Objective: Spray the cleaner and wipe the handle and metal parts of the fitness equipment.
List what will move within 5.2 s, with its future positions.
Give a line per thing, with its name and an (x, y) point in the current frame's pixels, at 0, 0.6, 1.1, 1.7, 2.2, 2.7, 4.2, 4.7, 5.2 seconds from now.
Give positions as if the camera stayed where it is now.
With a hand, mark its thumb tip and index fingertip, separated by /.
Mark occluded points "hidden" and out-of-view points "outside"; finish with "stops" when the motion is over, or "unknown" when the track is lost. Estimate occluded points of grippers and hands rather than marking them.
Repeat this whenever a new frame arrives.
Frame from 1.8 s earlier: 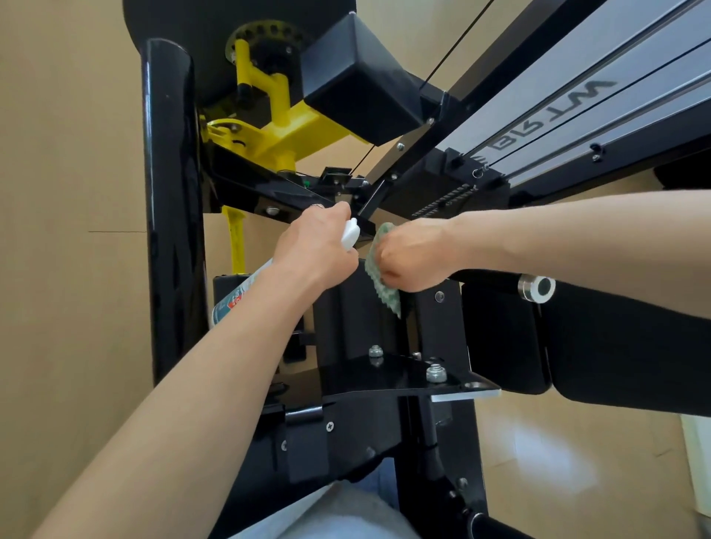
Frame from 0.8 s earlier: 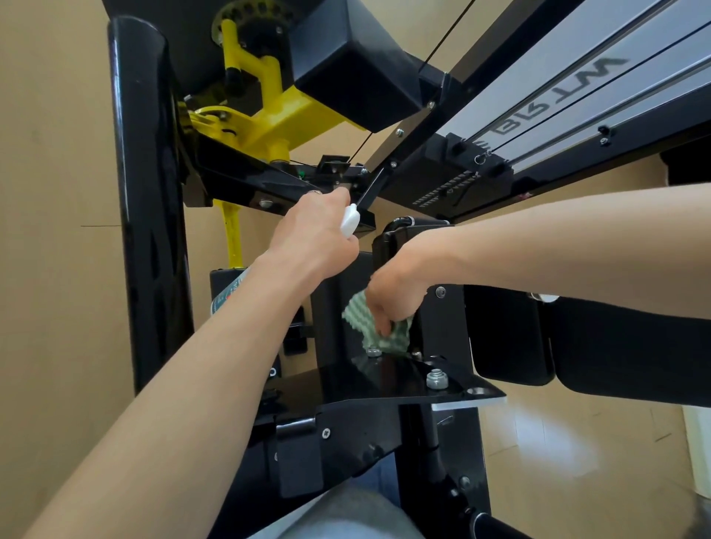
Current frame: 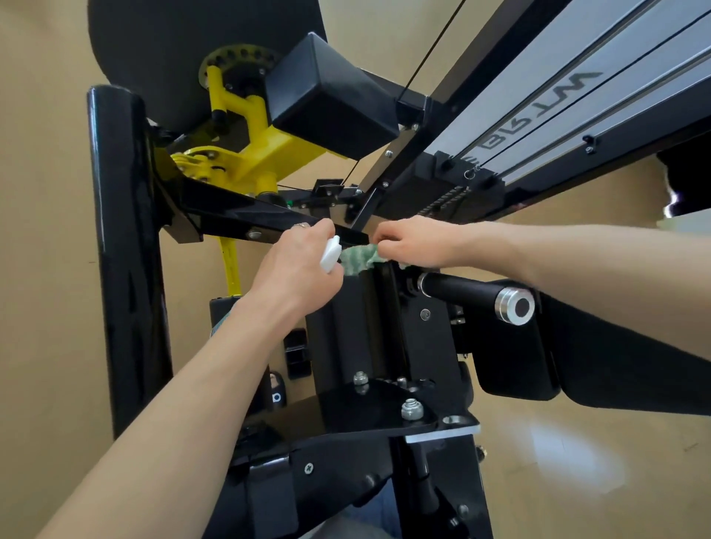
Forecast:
white spray bottle with teal label: (330, 255) (313, 320) (446, 308) (592, 415) (671, 536) outside (563, 482) (548, 505) (537, 502)
green striped cleaning cloth: (360, 259) (421, 242) (447, 347) (482, 385) (528, 463) (590, 425) (435, 288) (431, 286) (445, 351)
left hand: (334, 258)/(331, 245) (360, 263)/(360, 261) (495, 231)/(485, 229) (677, 322)/(667, 351) outside (623, 481)/(608, 504) (528, 429)/(510, 440) (506, 451)/(467, 457) (495, 449)/(454, 457)
right hand: (379, 244)/(373, 252) (410, 249)/(413, 261) (446, 364)/(425, 349) (477, 397)/(463, 412) (547, 453)/(528, 461) (618, 410)/(586, 403) (440, 307)/(418, 289) (439, 307)/(416, 286) (450, 379)/(437, 381)

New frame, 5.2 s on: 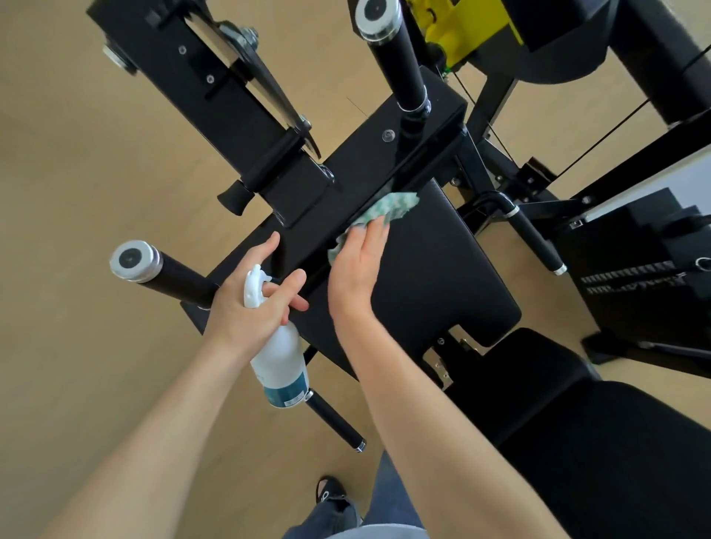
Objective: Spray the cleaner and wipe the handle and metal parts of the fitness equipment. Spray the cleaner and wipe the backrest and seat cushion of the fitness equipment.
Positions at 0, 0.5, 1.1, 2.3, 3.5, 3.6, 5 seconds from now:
white spray bottle with teal label: (277, 348) (284, 367) (217, 429) (268, 414) (247, 461) (226, 471) outside
green striped cleaning cloth: (380, 211) (382, 215) (352, 245) (415, 177) (304, 304) (280, 328) hidden
left hand: (300, 267)/(276, 229) (294, 302)/(278, 261) (233, 370)/(238, 370) (308, 368)/(297, 380) (280, 408)/(271, 419) (264, 419)/(252, 431) outside
right hand: (357, 230)/(347, 219) (399, 201)/(393, 197) (368, 231)/(343, 221) (421, 138)/(369, 120) (298, 279)/(292, 292) (267, 299)/(256, 306) unknown

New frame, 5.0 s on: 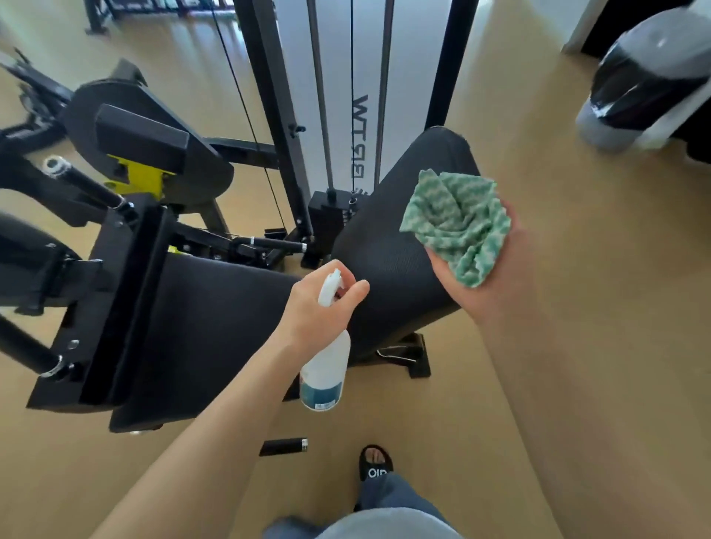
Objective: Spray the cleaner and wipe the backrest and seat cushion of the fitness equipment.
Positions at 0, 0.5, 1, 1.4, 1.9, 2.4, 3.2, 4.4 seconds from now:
white spray bottle with teal label: (327, 356) (365, 315) (360, 292) (340, 291) (314, 294) (342, 295) (366, 364) (411, 316)
green striped cleaning cloth: hidden (477, 191) (511, 199) (477, 164) (411, 164) (407, 162) (468, 233) (440, 156)
left hand: (364, 277)/(354, 288) (411, 240)/(381, 254) (418, 216)/(388, 233) (396, 212)/(369, 232) (369, 230)/(349, 242) (373, 224)/(358, 240) (411, 283)/(393, 297) (423, 241)/(410, 260)

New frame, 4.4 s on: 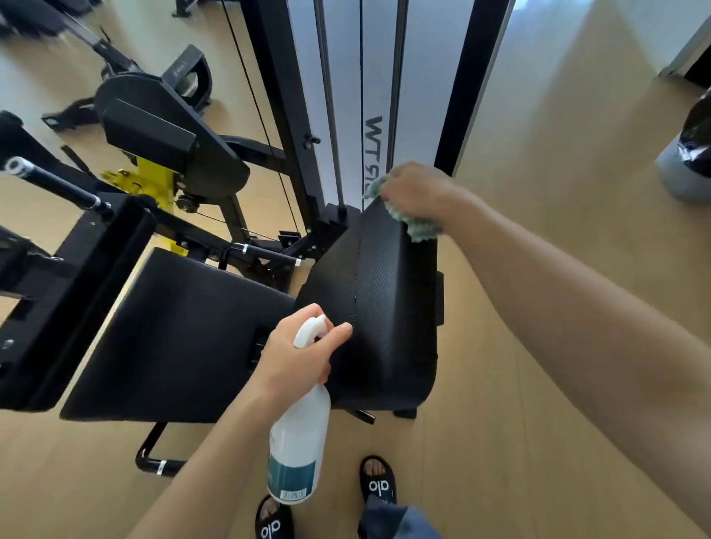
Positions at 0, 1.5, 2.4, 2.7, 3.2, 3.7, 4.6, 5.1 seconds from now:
white spray bottle with teal label: (301, 417) (216, 449) (243, 408) (203, 442) (229, 418) (258, 392) (211, 466) (219, 437)
green striped cleaning cloth: (404, 216) (393, 328) (347, 309) (340, 344) (330, 360) (362, 238) (336, 359) (348, 351)
left hand: (346, 324)/(327, 343) (274, 358)/(259, 370) (268, 319)/(258, 337) (234, 346)/(226, 363) (255, 328)/(241, 349) (270, 312)/(262, 333) (252, 372)/(240, 386) (257, 344)/(247, 360)
right hand: (385, 185)/(387, 204) (332, 356)/(341, 310) (304, 359)/(302, 334) (296, 386)/(297, 343) (299, 403)/(287, 386) (350, 220)/(369, 222) (331, 407)/(299, 362) (331, 396)/(309, 350)

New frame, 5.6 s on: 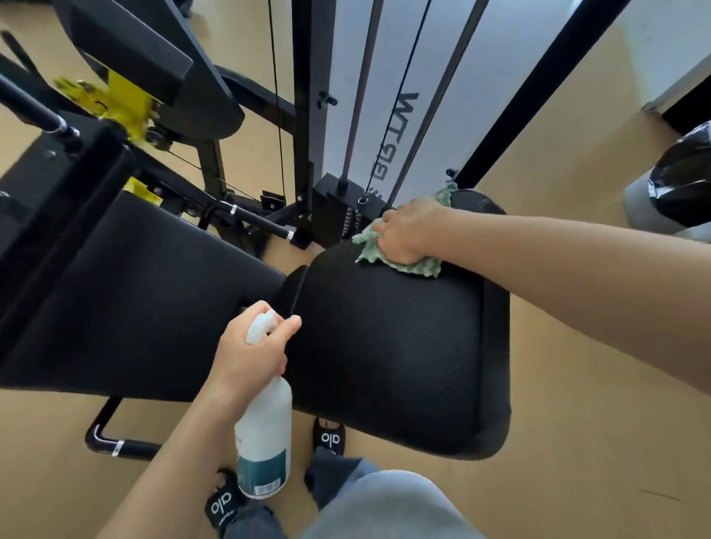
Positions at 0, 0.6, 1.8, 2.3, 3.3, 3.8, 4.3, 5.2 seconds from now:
white spray bottle with teal label: (264, 413) (295, 387) (256, 472) (281, 433) (248, 478) (183, 505) (184, 485) (228, 423)
green striped cleaning cloth: (398, 247) (453, 233) (409, 270) (375, 298) (330, 270) (295, 380) (284, 370) (362, 257)
left hand: (294, 317)/(282, 337) (327, 297)/(313, 313) (281, 368)/(265, 388) (303, 338)/(286, 360) (245, 382)/(232, 408) (208, 400)/(187, 424) (200, 388)/(184, 413) (243, 336)/(229, 356)
right hand: (381, 237)/(382, 231) (432, 196)/(436, 213) (380, 290)/(367, 259) (345, 321)/(339, 282) (318, 267)/(327, 248) (291, 423)/(270, 394) (262, 376)/(285, 364) (345, 240)/(357, 243)

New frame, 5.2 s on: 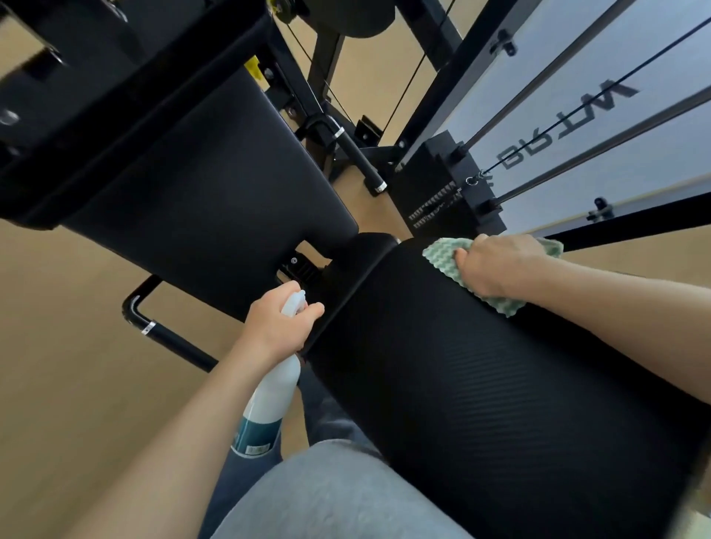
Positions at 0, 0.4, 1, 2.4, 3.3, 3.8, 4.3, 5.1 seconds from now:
white spray bottle with teal label: (272, 389) (226, 428) (192, 467) (236, 429) (221, 345) (243, 336) (230, 352) (244, 368)
green striped cleaning cloth: (478, 272) (363, 299) (412, 426) (440, 262) (396, 257) (446, 293) (344, 325) (353, 258)
left hand: (317, 303)/(295, 316) (272, 332)/(255, 344) (266, 378)/(242, 390) (297, 340)/(266, 355) (295, 298)/(269, 295) (304, 290)/(289, 289) (291, 321)/(272, 313) (283, 313)/(268, 320)
right hand: (470, 247)/(476, 252) (345, 314)/(363, 286) (409, 475)/(370, 430) (440, 258)/(444, 251) (371, 277)/(391, 258) (419, 278)/(437, 247) (319, 339)/(322, 307) (342, 254)/(346, 245)

